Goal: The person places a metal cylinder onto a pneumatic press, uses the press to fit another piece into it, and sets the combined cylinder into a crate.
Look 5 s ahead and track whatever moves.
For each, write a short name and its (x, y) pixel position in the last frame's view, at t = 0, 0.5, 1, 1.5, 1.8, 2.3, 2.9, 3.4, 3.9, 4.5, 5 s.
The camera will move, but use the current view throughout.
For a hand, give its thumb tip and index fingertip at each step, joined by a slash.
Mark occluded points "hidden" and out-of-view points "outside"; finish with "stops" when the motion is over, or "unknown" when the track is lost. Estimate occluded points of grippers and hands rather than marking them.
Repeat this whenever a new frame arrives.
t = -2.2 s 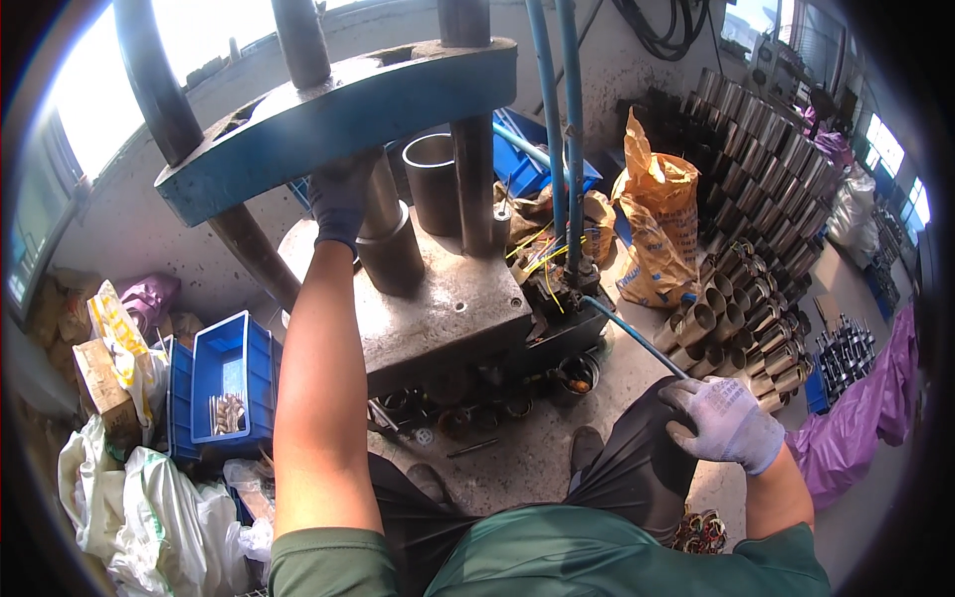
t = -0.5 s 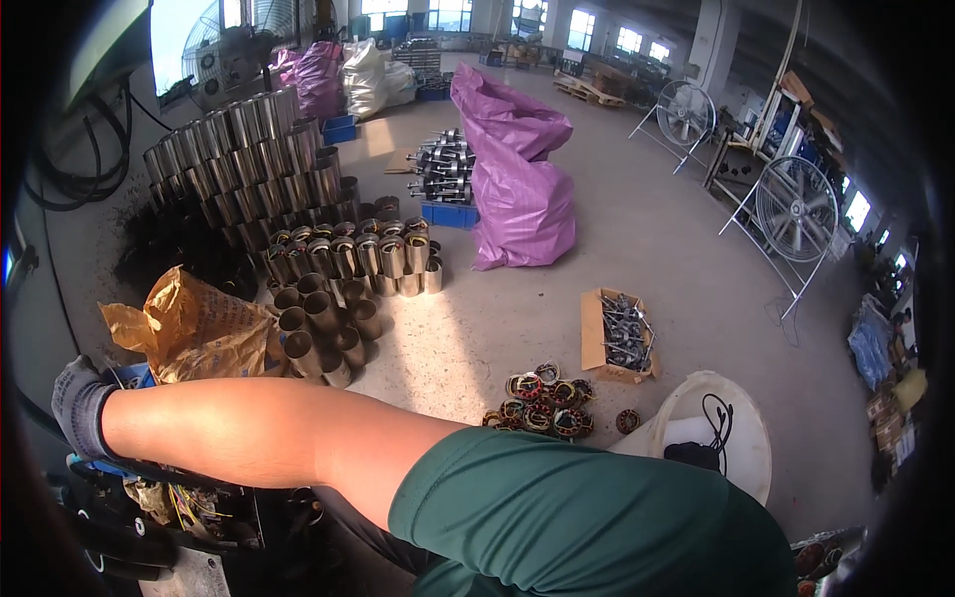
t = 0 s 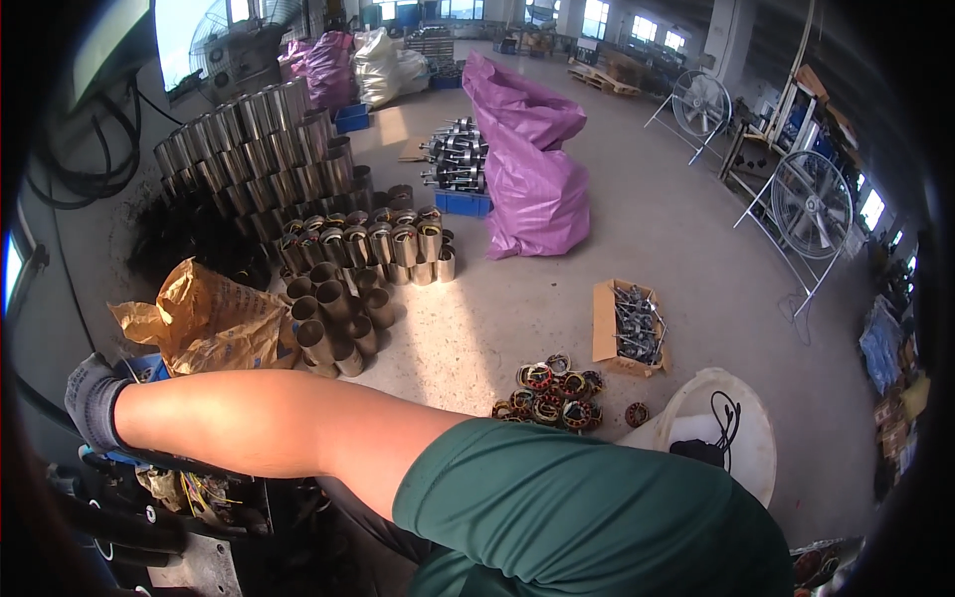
blue press lever with ball knob: (107, 457) (107, 479) (181, 443) (220, 476) (231, 463) (247, 479) stops
thin steel motor housing: hidden hidden hidden hidden hidden outside hidden outside outside outside (260, 592)
right hand: (94, 451)/(94, 412) (94, 449)/(97, 429) (104, 421)/(109, 388) (202, 462)/(190, 432) (237, 440)/(217, 412) outside outside outside/(224, 596) (218, 583)/outside (281, 593)/(231, 567) (251, 571)/(253, 568)

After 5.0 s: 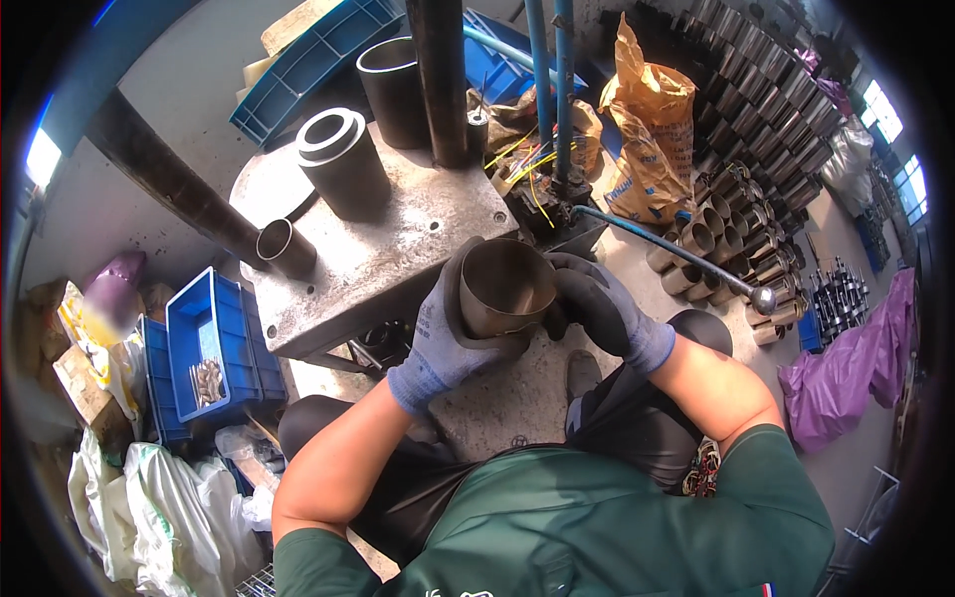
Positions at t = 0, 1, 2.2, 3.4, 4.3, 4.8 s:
thin steel motor housing: (506, 288) (528, 350) hidden hidden hidden hidden
wide dark steel sleeve: (346, 172) (346, 172) (346, 172) (341, 180) (445, 191) (441, 189)
narrow thick-walled steel tube: (327, 131) (327, 131) hidden (318, 141) (386, 201) (384, 200)
wound motor stator with wires: hidden hidden hidden hidden (330, 194) (347, 182)
left hand: (519, 346)/(479, 242) (535, 359)/(518, 283) (62, 463)/(73, 450) (318, 218)/(319, 223) (338, 188)/(322, 182) (334, 175)/(328, 171)
right hand: (554, 276)/(527, 270) (569, 361)/(554, 273) (486, 275)/(463, 245) (327, 174)/(313, 124) (473, 149)/(475, 133) (476, 144)/(462, 133)

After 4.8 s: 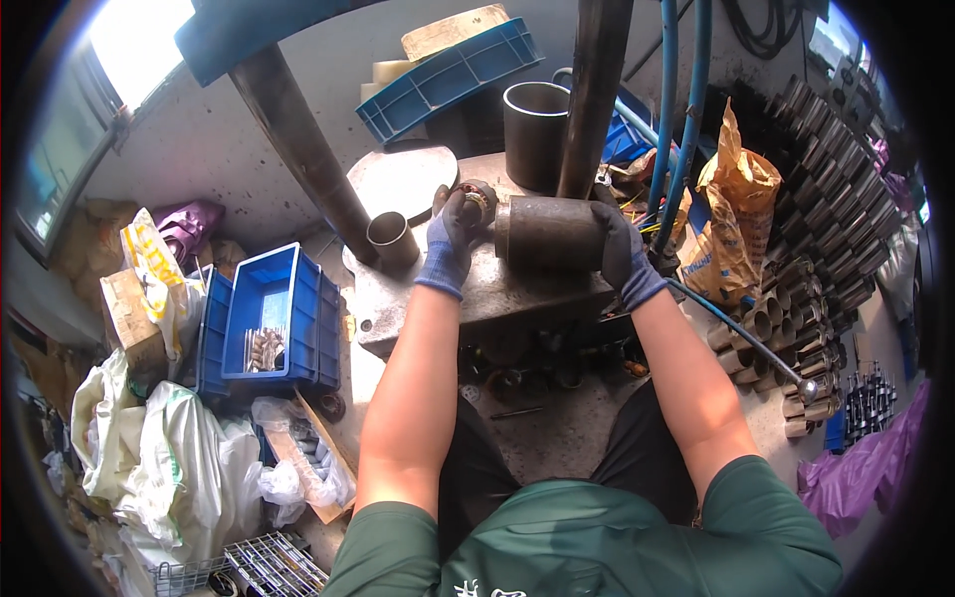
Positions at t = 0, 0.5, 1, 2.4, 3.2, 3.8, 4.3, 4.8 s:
wide dark steel sleeve: (555, 234) (553, 239) (543, 246) (516, 239) (478, 207) stops
narrow thick-walled steel tube: (503, 231) hidden hidden (615, 248) (564, 224) stops
wound motor stator with wires: (476, 206) (481, 220) (426, 290) (409, 286) (412, 285) (428, 267) (529, 285) (603, 373)
left hand: (461, 195)/(451, 188) (467, 201)/(469, 202) (414, 274)/(413, 252) (495, 232)/(475, 202) (378, 262)/(381, 250) (423, 284)/(420, 270) (526, 328)/(518, 283) (587, 392)/(609, 360)
right hand: (600, 204)/(586, 189) (592, 209)/(602, 197) (605, 217)/(589, 208) (648, 224)/(663, 200) (609, 243)/(606, 209) (616, 311)/(615, 306) (615, 349)/(604, 332) (601, 366)/(598, 364)

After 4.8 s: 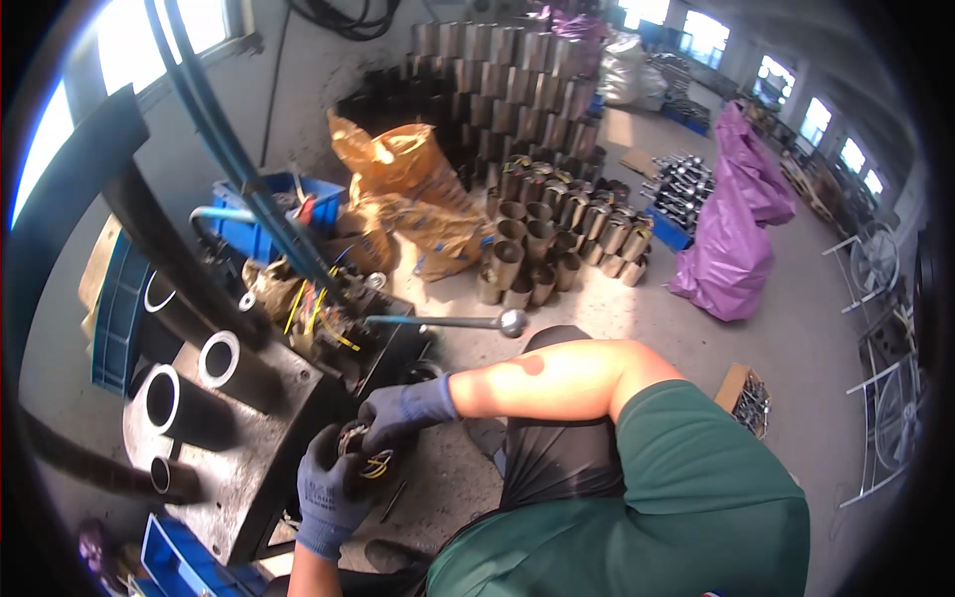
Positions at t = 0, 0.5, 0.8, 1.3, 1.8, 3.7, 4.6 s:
wound motor stator with wires: (367, 452) (574, 298) (677, 388) (678, 422) (662, 416) hidden hidden
left hand: (373, 474)/(357, 442) (362, 466)/(362, 457) (353, 472)/(360, 460) (368, 492)/(369, 479) (361, 498)/(355, 499) unknown
right hand: (367, 445)/(373, 439) (582, 297)/(584, 284) (680, 379)/(684, 371) (687, 416)/(695, 411) (673, 409)/(679, 406) (390, 391)/(374, 394) (397, 391)/(374, 394)

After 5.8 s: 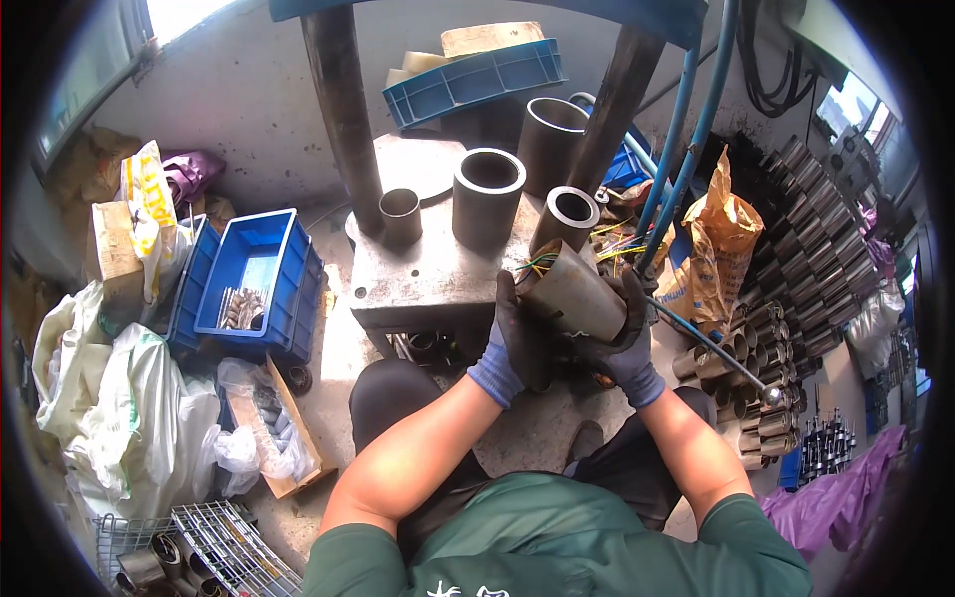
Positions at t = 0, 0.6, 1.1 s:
labelled steel motor housing with wires: (573, 294) (526, 142) (494, 137)
left hand: (507, 269)/(573, 273) (588, 363)/(586, 341) (579, 391)/(579, 368)
right hand: (575, 345)/(626, 270) (544, 128)/(564, 100) (470, 110)/(489, 96)

